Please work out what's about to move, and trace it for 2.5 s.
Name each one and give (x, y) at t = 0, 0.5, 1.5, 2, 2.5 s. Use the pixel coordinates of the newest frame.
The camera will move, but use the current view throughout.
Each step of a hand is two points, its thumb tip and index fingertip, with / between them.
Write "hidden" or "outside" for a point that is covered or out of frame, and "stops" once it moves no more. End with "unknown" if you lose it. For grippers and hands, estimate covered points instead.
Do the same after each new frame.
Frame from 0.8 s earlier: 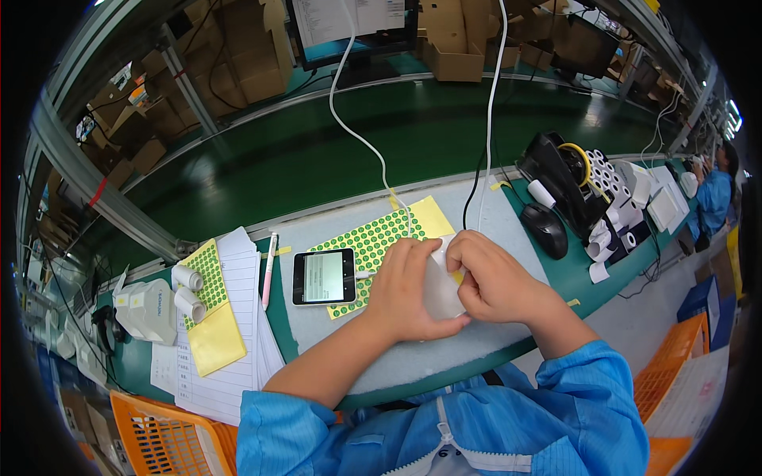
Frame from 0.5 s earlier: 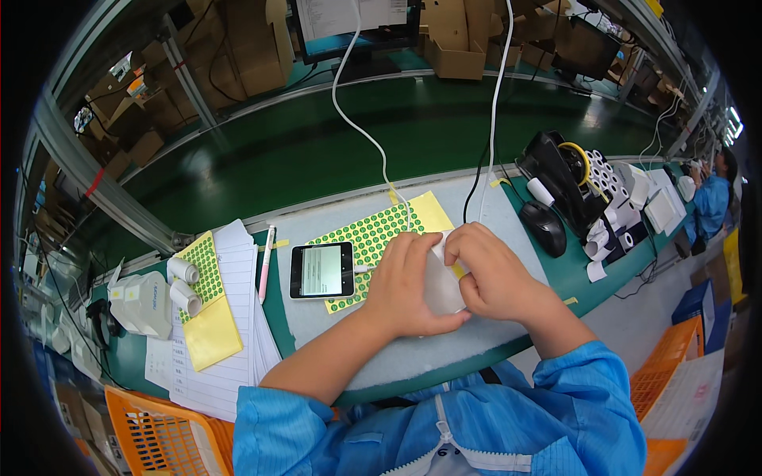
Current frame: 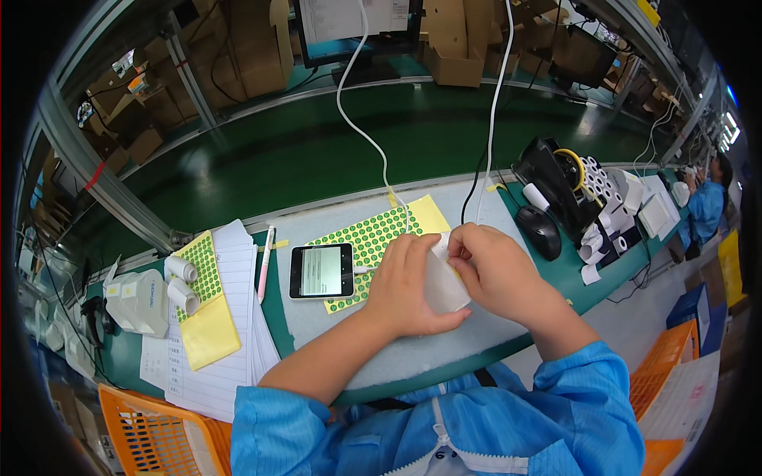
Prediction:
small strip of yellow tape: (455, 271) (496, 262) (562, 244) (587, 277) hidden
left hand: (455, 305)/(437, 239) (459, 310)/(444, 244) (430, 310)/(421, 241) (428, 312)/(409, 237) (428, 312)/(414, 240)
right hand: (457, 262)/(457, 252) (461, 269)/(446, 250) (568, 238)/(578, 237) (591, 276)/(601, 278) (582, 277)/(595, 269)

